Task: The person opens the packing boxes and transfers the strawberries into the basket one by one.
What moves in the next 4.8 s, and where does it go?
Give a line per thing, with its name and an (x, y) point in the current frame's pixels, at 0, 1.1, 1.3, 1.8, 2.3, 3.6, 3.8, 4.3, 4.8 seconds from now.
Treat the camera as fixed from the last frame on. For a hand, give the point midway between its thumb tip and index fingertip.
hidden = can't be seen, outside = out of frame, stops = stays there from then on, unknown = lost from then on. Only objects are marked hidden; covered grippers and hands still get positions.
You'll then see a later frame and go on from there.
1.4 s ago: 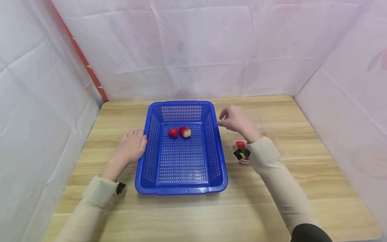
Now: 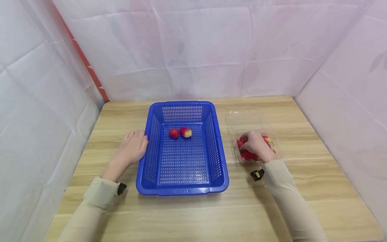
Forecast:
red strawberry with green leaves: (241, 143) (243, 139) (241, 136) (233, 127) (217, 121) (195, 123) (194, 126) (194, 133) (194, 134)
right hand: (247, 145) (249, 140) (247, 136) (239, 127) (223, 120) (200, 124) (200, 126) (201, 132) (200, 133)

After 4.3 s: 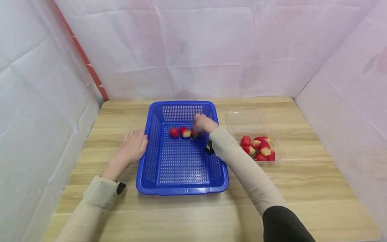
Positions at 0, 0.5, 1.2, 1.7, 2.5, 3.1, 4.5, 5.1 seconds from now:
right hand: (201, 132) (200, 133) (206, 122) (237, 126) (249, 141) (247, 142) (256, 142) (256, 137)

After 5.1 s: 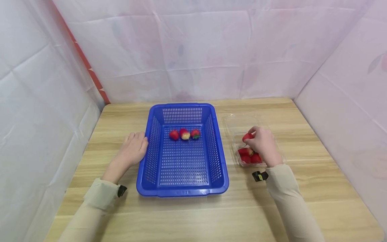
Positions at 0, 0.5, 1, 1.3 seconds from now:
round red strawberry: (248, 138) (239, 130) (219, 122) (202, 124)
right hand: (255, 138) (244, 129) (223, 121) (207, 123)

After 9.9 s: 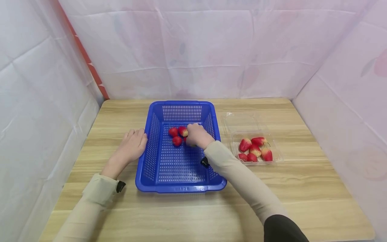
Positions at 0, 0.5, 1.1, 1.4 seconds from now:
right hand: (195, 140) (188, 144) stops

